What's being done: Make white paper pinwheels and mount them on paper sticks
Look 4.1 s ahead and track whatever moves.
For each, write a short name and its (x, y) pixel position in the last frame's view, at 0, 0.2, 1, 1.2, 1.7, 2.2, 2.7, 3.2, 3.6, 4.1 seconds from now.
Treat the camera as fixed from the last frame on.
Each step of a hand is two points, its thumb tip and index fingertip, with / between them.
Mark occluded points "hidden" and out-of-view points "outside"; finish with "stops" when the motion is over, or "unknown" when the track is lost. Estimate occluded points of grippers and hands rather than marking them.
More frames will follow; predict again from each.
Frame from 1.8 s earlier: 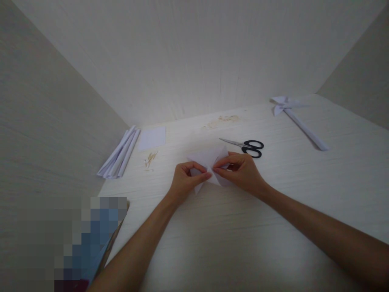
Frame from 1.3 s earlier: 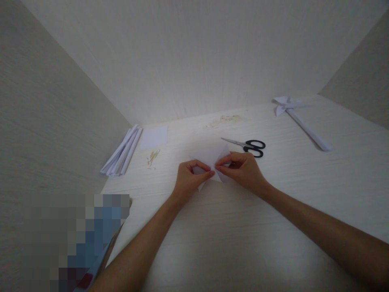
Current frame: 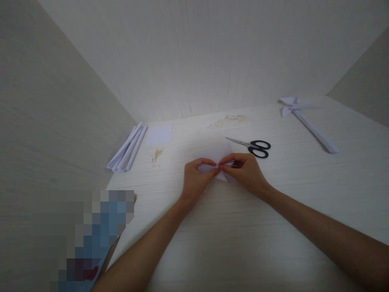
white cut paper square: (218, 165) (218, 164) (220, 162) (220, 162) (222, 163) (222, 164) (221, 164) (217, 164) (213, 177) (218, 175)
left hand: (219, 167)/(216, 165) (219, 169)/(214, 156) (213, 169)/(221, 167) (212, 169)/(219, 165) (215, 170)/(218, 167) (217, 171)/(218, 168) (215, 172)/(221, 165) (204, 155)/(205, 153) (215, 165)/(212, 156) (214, 169)/(220, 173)
right hand: (221, 167)/(218, 166) (221, 166)/(221, 164) (222, 164)/(236, 159) (223, 164)/(235, 160) (223, 165)/(234, 161) (222, 166)/(233, 162) (221, 167)/(232, 162) (221, 172)/(229, 158) (220, 186)/(220, 159) (219, 177)/(224, 155)

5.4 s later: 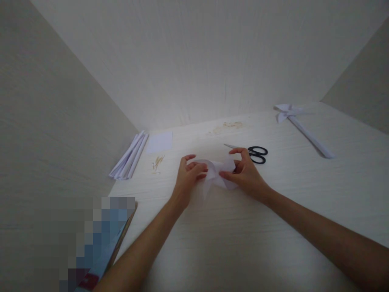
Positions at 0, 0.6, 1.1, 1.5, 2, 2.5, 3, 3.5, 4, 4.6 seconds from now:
white cut paper square: (216, 174) (217, 175) (216, 175) (216, 174) (216, 174) (216, 174) (215, 174) (210, 168) (197, 201) (184, 218)
left hand: (205, 164)/(196, 157) (218, 176)/(200, 160) (216, 175)/(200, 163) (217, 176)/(201, 164) (216, 177)/(206, 166) (217, 178)/(206, 165) (217, 177)/(204, 167) (206, 172)/(198, 162) (192, 201)/(194, 184) (176, 206)/(188, 192)
right hand: (220, 174)/(231, 155) (218, 177)/(230, 157) (218, 177)/(230, 156) (218, 176)/(230, 157) (218, 176)/(230, 157) (217, 177)/(229, 157) (217, 177)/(230, 157) (233, 153)/(233, 157) (176, 169)/(177, 169) (150, 176)/(156, 173)

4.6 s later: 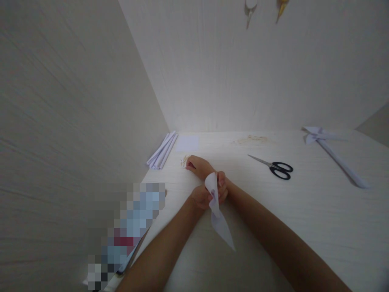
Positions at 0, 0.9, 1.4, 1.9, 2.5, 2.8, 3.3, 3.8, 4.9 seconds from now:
white cut paper square: (216, 204) (239, 170) (238, 168) (243, 171) (243, 172) (245, 171) stops
small wooden toothpick: hidden (260, 167) (250, 177) (249, 176) (248, 175) (249, 175) stops
left hand: (213, 192)/(217, 186) (239, 171)/(229, 166) (238, 170)/(228, 164) (243, 174)/(231, 167) (243, 174)/(235, 168) (245, 175)/(238, 169) (247, 177)/(241, 171) stops
right hand: (183, 168)/(188, 166) (263, 167)/(262, 167) (254, 181)/(251, 176) (252, 176)/(252, 178) (250, 177)/(252, 181) (251, 177)/(251, 179) (254, 175)/(251, 175) stops

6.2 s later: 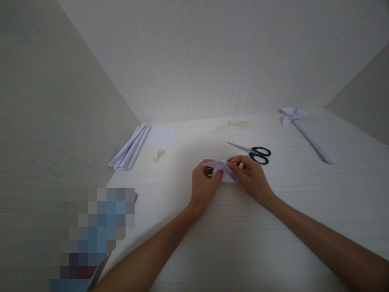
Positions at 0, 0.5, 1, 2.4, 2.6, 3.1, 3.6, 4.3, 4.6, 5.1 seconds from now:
white cut paper square: (222, 168) (223, 167) (224, 167) (223, 167) (223, 167) (223, 167) (222, 167) (219, 176) (221, 183) (228, 193)
small wooden toothpick: (227, 164) (227, 164) (228, 164) (227, 166) (227, 166) (228, 166) (230, 167) (228, 175) (232, 171) (232, 166)
left hand: (223, 171)/(222, 166) (224, 170)/(215, 161) (224, 170)/(214, 160) (224, 169)/(214, 159) (224, 169)/(214, 160) (224, 169)/(215, 160) (217, 167)/(201, 151) (216, 166)/(217, 158) (217, 167)/(217, 167) (224, 171)/(225, 174)

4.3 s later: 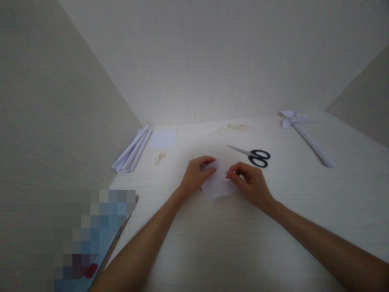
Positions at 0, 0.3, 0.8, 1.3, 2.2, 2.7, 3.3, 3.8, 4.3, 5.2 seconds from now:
white cut paper square: (218, 178) (219, 186) (226, 196) (225, 197) (225, 198) (225, 200) (228, 203) (231, 192) stops
small wooden toothpick: (227, 178) (230, 174) (230, 169) (228, 172) (227, 174) (227, 173) (226, 176) (236, 165) (228, 174) (221, 180)
left hand: (215, 168)/(216, 161) (216, 170)/(216, 170) (222, 174)/(223, 177) (223, 174)/(223, 178) (224, 175)/(223, 178) (224, 179)/(227, 181) (224, 200)/(224, 174) (222, 193)/(224, 189) (229, 211)/(230, 204) (219, 190)/(224, 179)
right hand: (228, 173)/(228, 177) (231, 170)/(231, 175) (232, 165)/(231, 167) (230, 167)/(229, 172) (228, 171)/(228, 176) (228, 173)/(227, 170) (228, 174)/(230, 176) (237, 162)/(242, 165) (229, 171)/(231, 173) (224, 182)/(223, 184)

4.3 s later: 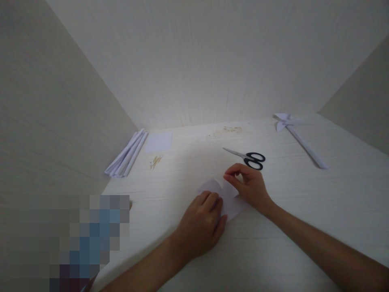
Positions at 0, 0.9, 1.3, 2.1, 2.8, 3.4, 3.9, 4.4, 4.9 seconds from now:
small wooden toothpick: (224, 178) (217, 185) (218, 182) stops
left hand: (225, 217)/(226, 209) (215, 194)/(219, 184) (213, 192)/(218, 183) (212, 185)/(218, 183) (214, 185)/(215, 185) (214, 186)/(217, 186) stops
right hand: (225, 175)/(226, 177) (219, 186)/(219, 189) (223, 183)/(220, 185) (224, 180)/(221, 182) (223, 179)/(224, 179) (222, 178)/(223, 180) (222, 178)/(223, 179) (222, 180)/(220, 180) (221, 182)/(220, 182)

